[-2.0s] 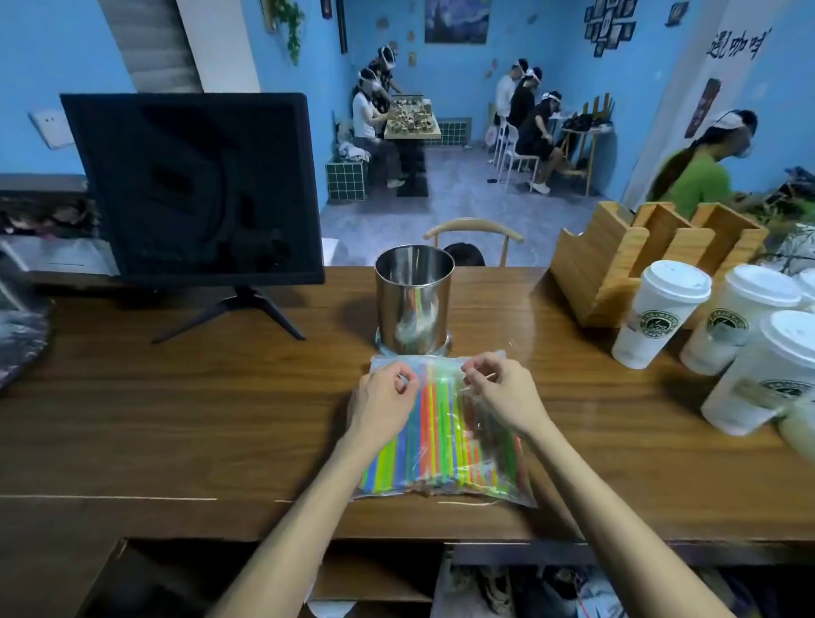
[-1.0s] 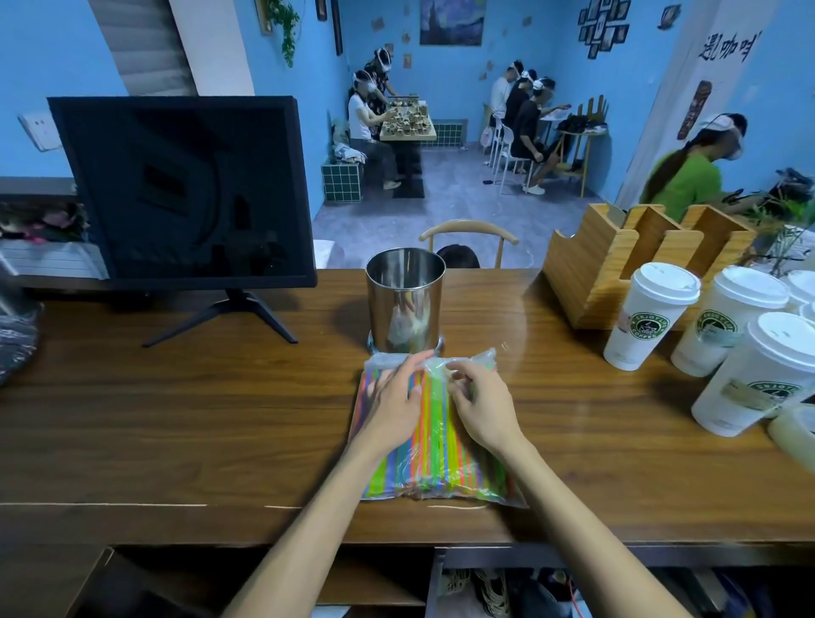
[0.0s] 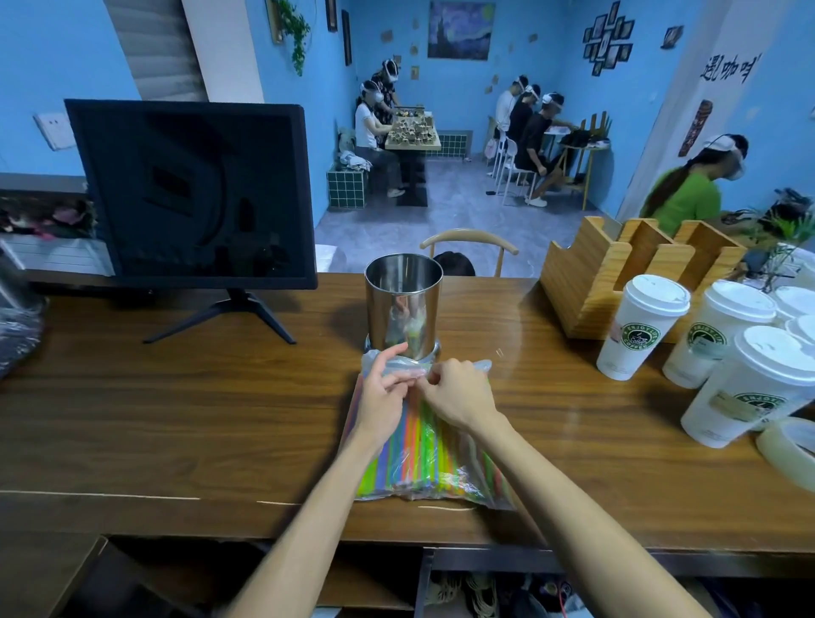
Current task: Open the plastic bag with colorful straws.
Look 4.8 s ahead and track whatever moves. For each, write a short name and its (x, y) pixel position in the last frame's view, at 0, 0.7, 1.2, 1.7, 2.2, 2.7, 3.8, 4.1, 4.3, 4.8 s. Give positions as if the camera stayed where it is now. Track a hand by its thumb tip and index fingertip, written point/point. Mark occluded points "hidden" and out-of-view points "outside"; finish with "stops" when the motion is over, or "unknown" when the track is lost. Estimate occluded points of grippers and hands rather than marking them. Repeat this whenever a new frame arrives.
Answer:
clear plastic bag of colorful straws: (425, 435) (422, 437) (422, 437) (421, 437) (423, 436) (423, 434) (415, 435) (390, 433) (373, 429) (372, 429)
left hand: (404, 388)/(407, 350) (413, 390)/(414, 366) (416, 395)/(414, 373) (418, 396)/(419, 371) (423, 399)/(422, 368) (431, 398)/(424, 368) (435, 447)/(449, 437) (369, 448)/(396, 442) (346, 435)/(373, 429) (460, 360)/(464, 356)
right hand: (421, 376)/(441, 395) (430, 380)/(455, 394) (424, 380)/(452, 400) (440, 375)/(463, 392) (432, 392)/(454, 408) (456, 376)/(468, 390) (470, 327)/(484, 335) (486, 377)/(486, 378) (477, 383)/(481, 385) (478, 381)/(468, 376)

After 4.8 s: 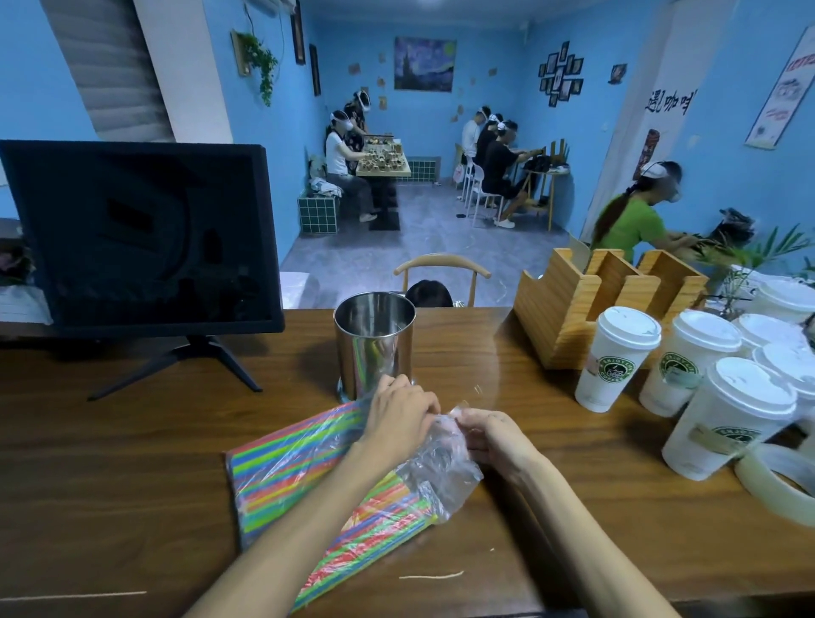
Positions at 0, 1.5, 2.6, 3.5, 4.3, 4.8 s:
clear plastic bag of colorful straws: (346, 488) (346, 488) (353, 499) (363, 496) (367, 484) (375, 493)
left hand: (438, 405)/(442, 400) (453, 428)/(448, 434) (432, 465)/(426, 449) (463, 427)/(455, 426) (387, 392)/(402, 380) (481, 408)/(444, 416)
right hand: (458, 425)/(447, 421) (444, 417)/(458, 430) (463, 430)/(465, 432) (455, 458)/(439, 449) (508, 392)/(465, 426) (499, 480)/(510, 493)

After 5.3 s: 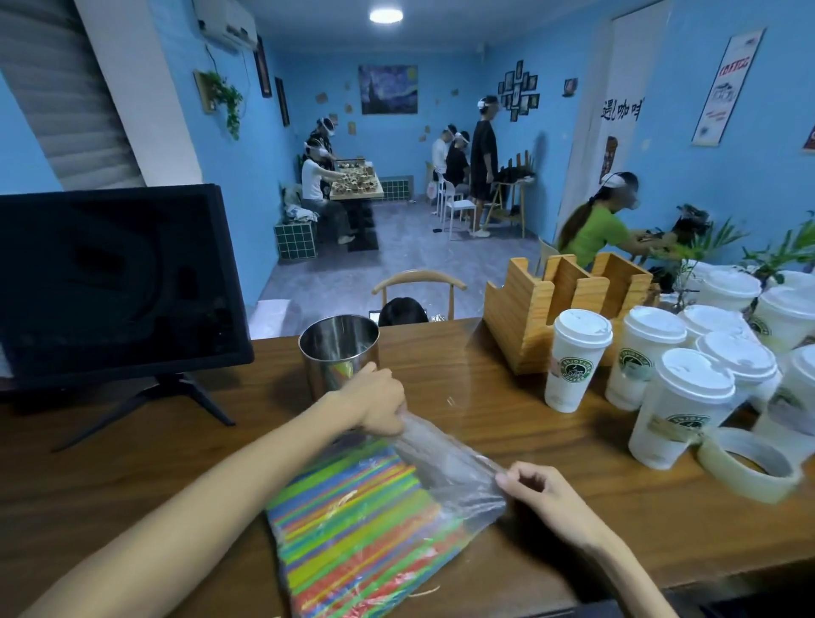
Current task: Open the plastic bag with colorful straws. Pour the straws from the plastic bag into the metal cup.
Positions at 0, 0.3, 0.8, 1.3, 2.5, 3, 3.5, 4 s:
clear plastic bag of colorful straws: (372, 516) (379, 516) (378, 529) (374, 519) (376, 507) (384, 510) (391, 501) (399, 502)
left hand: (395, 416)/(383, 424) (374, 426)/(358, 431) (395, 463)/(404, 455) (359, 447)/(369, 422) (308, 512)/(336, 465) (341, 549)/(340, 474) (337, 526)/(331, 459) (361, 491)/(361, 500)
right hand: (495, 476)/(518, 503) (487, 438)/(489, 453) (453, 456)/(465, 472) (452, 428)/(444, 422) (446, 535)/(424, 465) (427, 543)/(409, 476) (443, 521)/(431, 452) (419, 480)/(414, 492)

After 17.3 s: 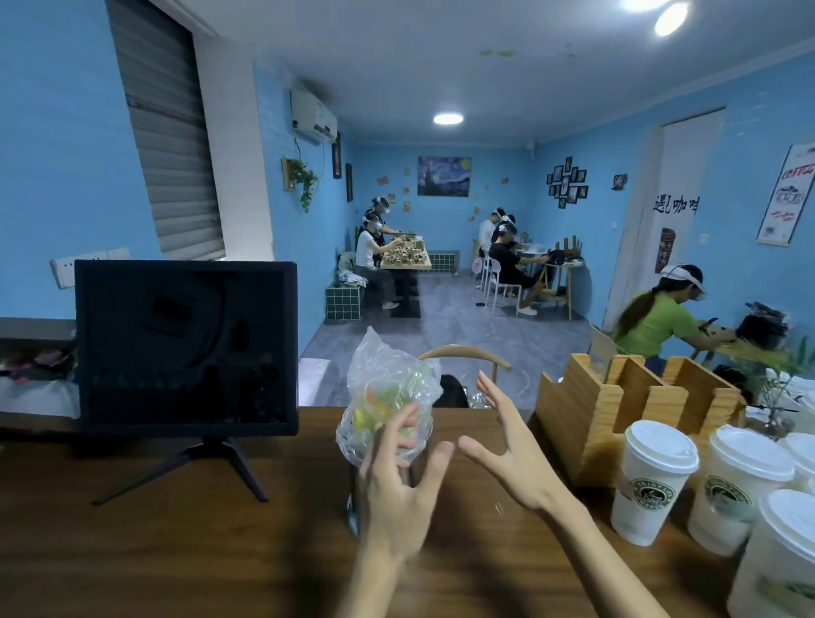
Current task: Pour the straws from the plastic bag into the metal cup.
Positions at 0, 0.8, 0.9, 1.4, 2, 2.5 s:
left hand: (445, 446)/(418, 400) (386, 431)/(361, 391) (388, 431)/(358, 387) (411, 399)/(392, 349) (407, 431)/(364, 364) (420, 444)/(375, 363)
right hand: (456, 441)/(479, 374) (386, 421)/(412, 382) (386, 423)/(428, 371) (374, 405)/(397, 353) (394, 403)/(418, 358) (384, 422)/(406, 377)

